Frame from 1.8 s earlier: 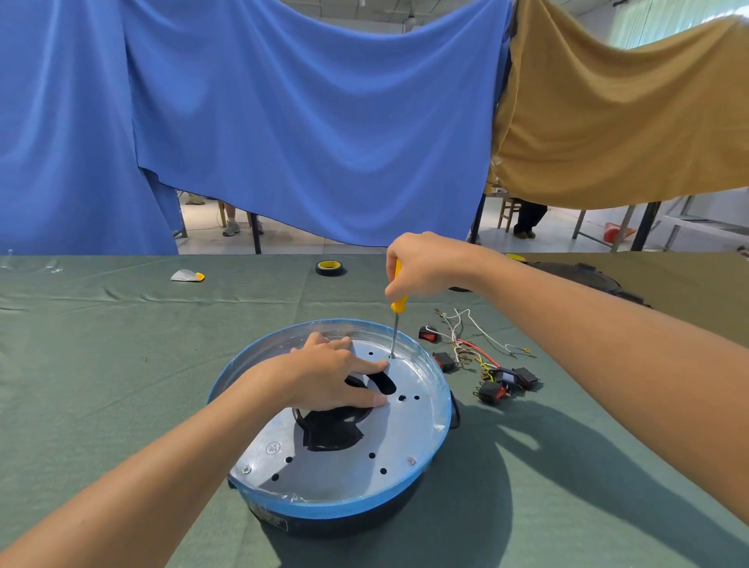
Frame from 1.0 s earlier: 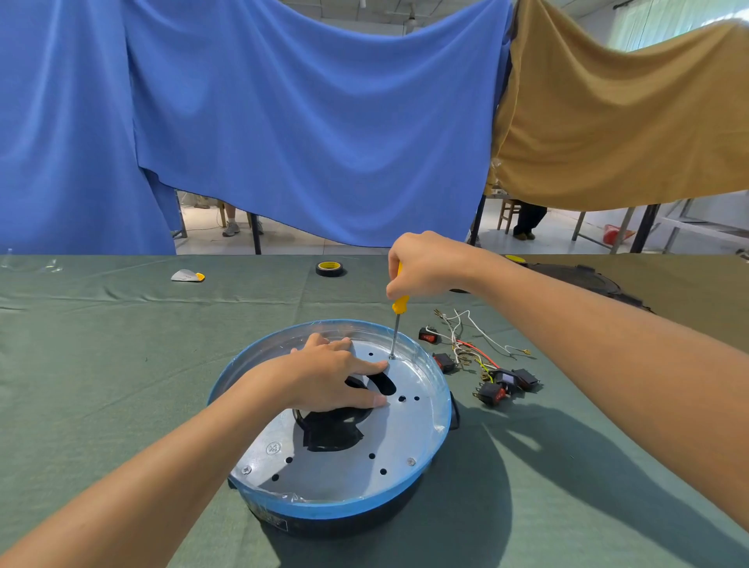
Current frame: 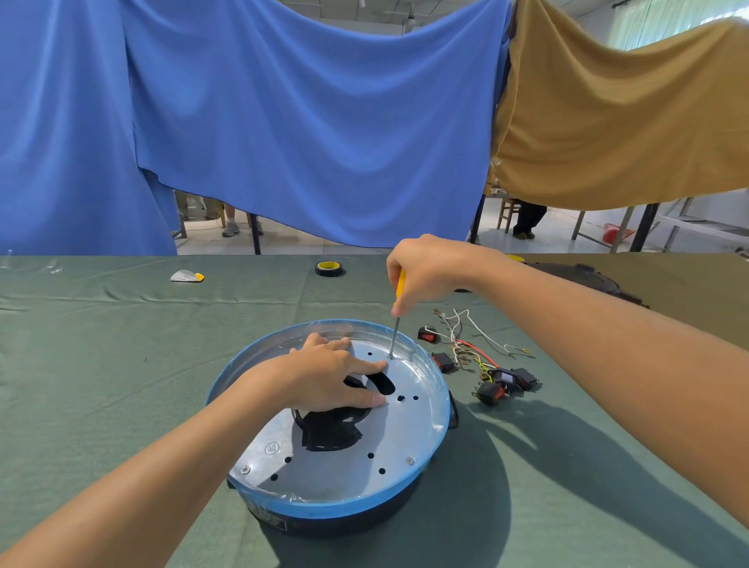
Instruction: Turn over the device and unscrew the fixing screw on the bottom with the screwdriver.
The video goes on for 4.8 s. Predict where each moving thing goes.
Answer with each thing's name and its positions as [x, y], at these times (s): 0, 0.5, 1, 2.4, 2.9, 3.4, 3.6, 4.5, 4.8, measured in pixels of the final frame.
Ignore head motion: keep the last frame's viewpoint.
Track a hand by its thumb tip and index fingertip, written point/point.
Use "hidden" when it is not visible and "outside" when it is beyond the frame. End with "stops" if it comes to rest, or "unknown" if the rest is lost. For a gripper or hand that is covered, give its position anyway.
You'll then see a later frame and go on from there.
left hand: [384, 397]/[389, 359] [384, 397]/[389, 359] [384, 396]/[389, 359] [389, 390]/[389, 360] [385, 352]/[390, 348] [381, 351]/[392, 348] [381, 350]/[392, 346] [391, 350]/[394, 350] [395, 347]/[394, 347]
right hand: [384, 307]/[402, 293] [363, 280]/[410, 285] [384, 287]/[404, 283] [376, 281]/[417, 284] [381, 294]/[390, 285] [379, 295]/[388, 284] [387, 287]/[411, 282] [377, 291]/[406, 284] [397, 300]/[391, 289]

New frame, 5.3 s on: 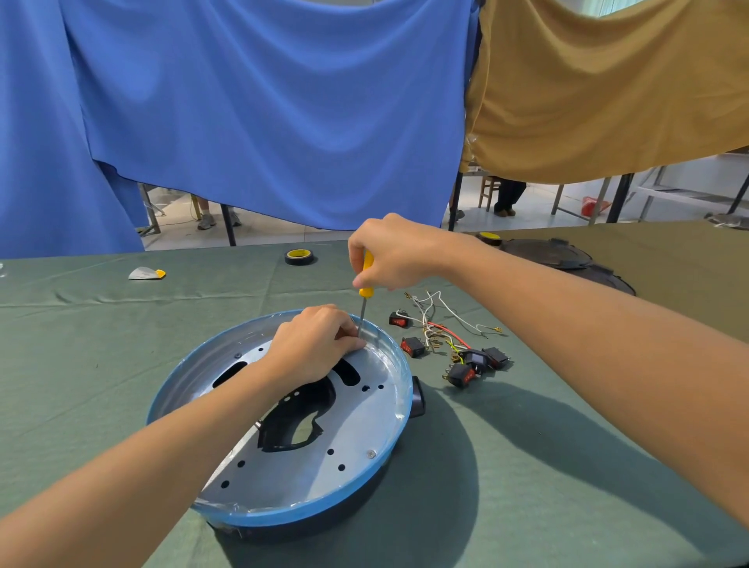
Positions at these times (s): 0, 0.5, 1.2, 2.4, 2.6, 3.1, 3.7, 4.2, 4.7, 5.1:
round appliance housing with blue rim: [287, 422] [287, 422] [287, 422] [287, 422] [287, 422] [289, 418] [287, 418] [284, 417] [285, 415] [252, 413]
yellow-handled screwdriver: [366, 292] [368, 291] [369, 291] [413, 345] [413, 346] [413, 344] [428, 333] [460, 366] [435, 371] [411, 357]
long dark screw: [357, 340] [356, 339] [358, 338] [365, 343] [362, 339] [355, 326] [368, 312] hidden hidden hidden
left hand: [365, 334]/[357, 338] [359, 339]/[363, 339] [361, 336]/[361, 337] [362, 333]/[360, 336] [362, 334]/[356, 338] [349, 302]/[346, 310] [363, 292]/[358, 298] [374, 331]/[360, 308] [323, 340]/[298, 301] [283, 343]/[261, 298]
right hand: [353, 282]/[359, 274] [363, 287]/[354, 268] [363, 289]/[354, 269] [370, 353]/[382, 343] [368, 348]/[380, 335] [357, 345]/[371, 336] [368, 317]/[373, 324] [420, 358]/[426, 349] [383, 358]/[402, 353] [380, 333]/[378, 326]

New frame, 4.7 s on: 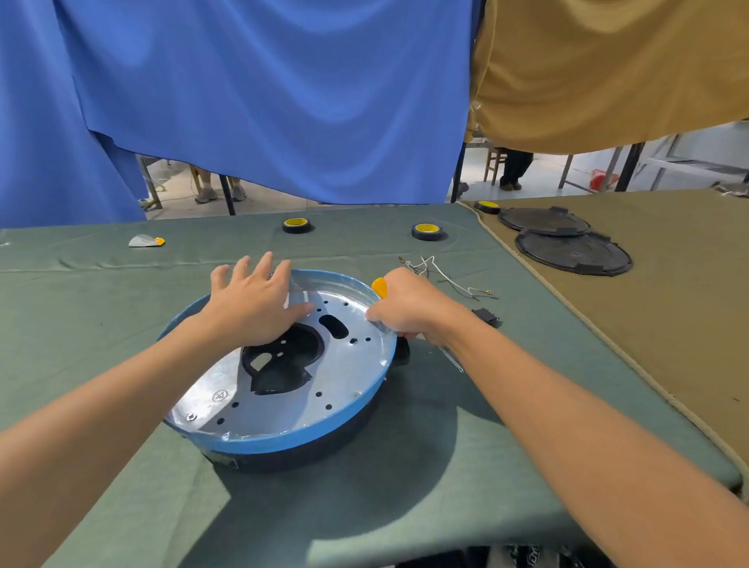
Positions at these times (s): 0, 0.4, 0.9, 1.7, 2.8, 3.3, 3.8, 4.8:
round appliance housing with blue rim: [277, 367] [245, 362] [216, 349] [225, 372] [235, 371] [250, 368] [248, 363] [249, 362]
yellow-handled screwdriver: [421, 327] [397, 312] [354, 281] [398, 316] [450, 311] [396, 330] [383, 300] [385, 251]
wire harness with switches: [451, 290] [451, 290] [451, 290] [451, 290] [427, 309] [382, 298] stops
left hand: [315, 299]/[290, 263] [275, 300]/[254, 259] [243, 286]/[226, 251] [252, 312]/[258, 284] [261, 308]/[270, 292] [258, 314]/[254, 310] [313, 370]/[335, 325] [334, 327]/[306, 331]
right hand: [372, 316]/[389, 310] [367, 290]/[364, 281] [323, 256]/[321, 259] [350, 331]/[351, 318] [391, 300]/[415, 313] [348, 318]/[364, 306] [320, 285]/[345, 302] [327, 211]/[345, 235]

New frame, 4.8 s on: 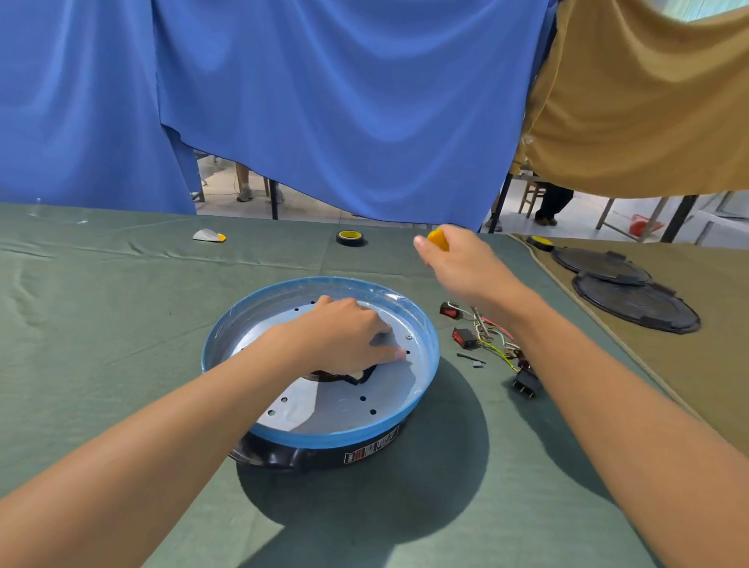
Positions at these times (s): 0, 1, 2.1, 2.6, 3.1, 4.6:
yellow-handled screwdriver: [467, 281] [431, 283] [421, 286] stops
left hand: [404, 349]/[372, 349] [405, 344]/[404, 322] stops
right hand: [415, 234]/[427, 259] [429, 222]/[446, 261] [411, 252]/[443, 264] [394, 248]/[447, 258] [403, 260]/[429, 266] [416, 266]/[429, 264]

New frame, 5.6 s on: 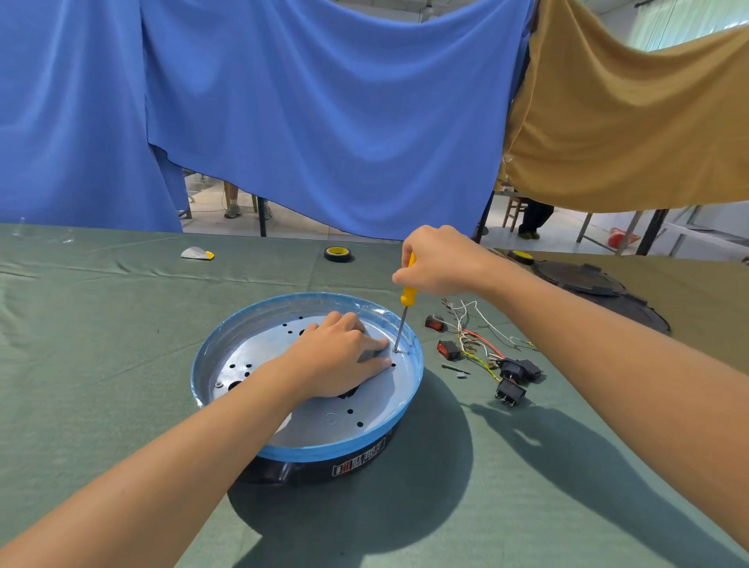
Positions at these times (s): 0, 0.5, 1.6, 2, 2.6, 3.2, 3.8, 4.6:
right hand: [398, 274]/[416, 272] [396, 274]/[413, 272] [388, 271]/[425, 276] [400, 276]/[418, 272] [386, 266]/[424, 277] [381, 270]/[418, 276] [385, 272]/[418, 277] [395, 271]/[424, 279]

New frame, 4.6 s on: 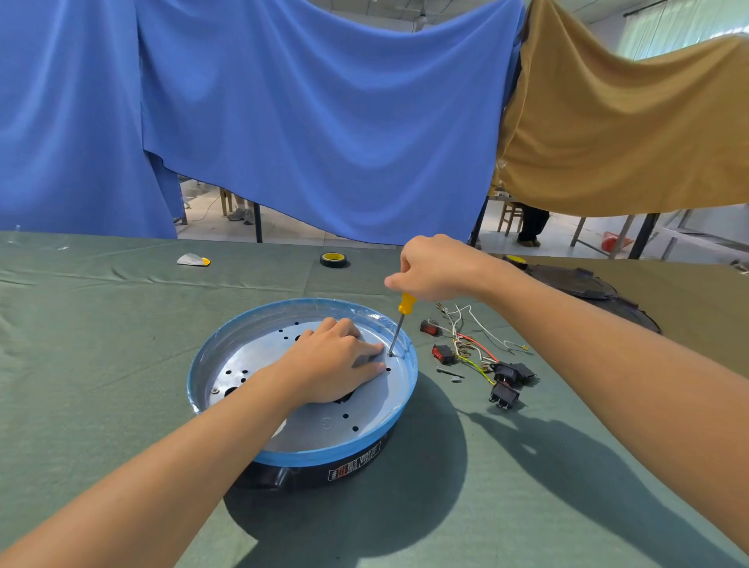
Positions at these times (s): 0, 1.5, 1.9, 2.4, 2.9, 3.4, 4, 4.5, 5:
right hand: [389, 277]/[418, 285] [397, 282]/[406, 283] [390, 286]/[397, 283] [381, 275]/[404, 279] [387, 282]/[397, 281] [377, 274]/[411, 283] [384, 284]/[404, 283] [378, 272]/[413, 283] [390, 283]/[406, 282]

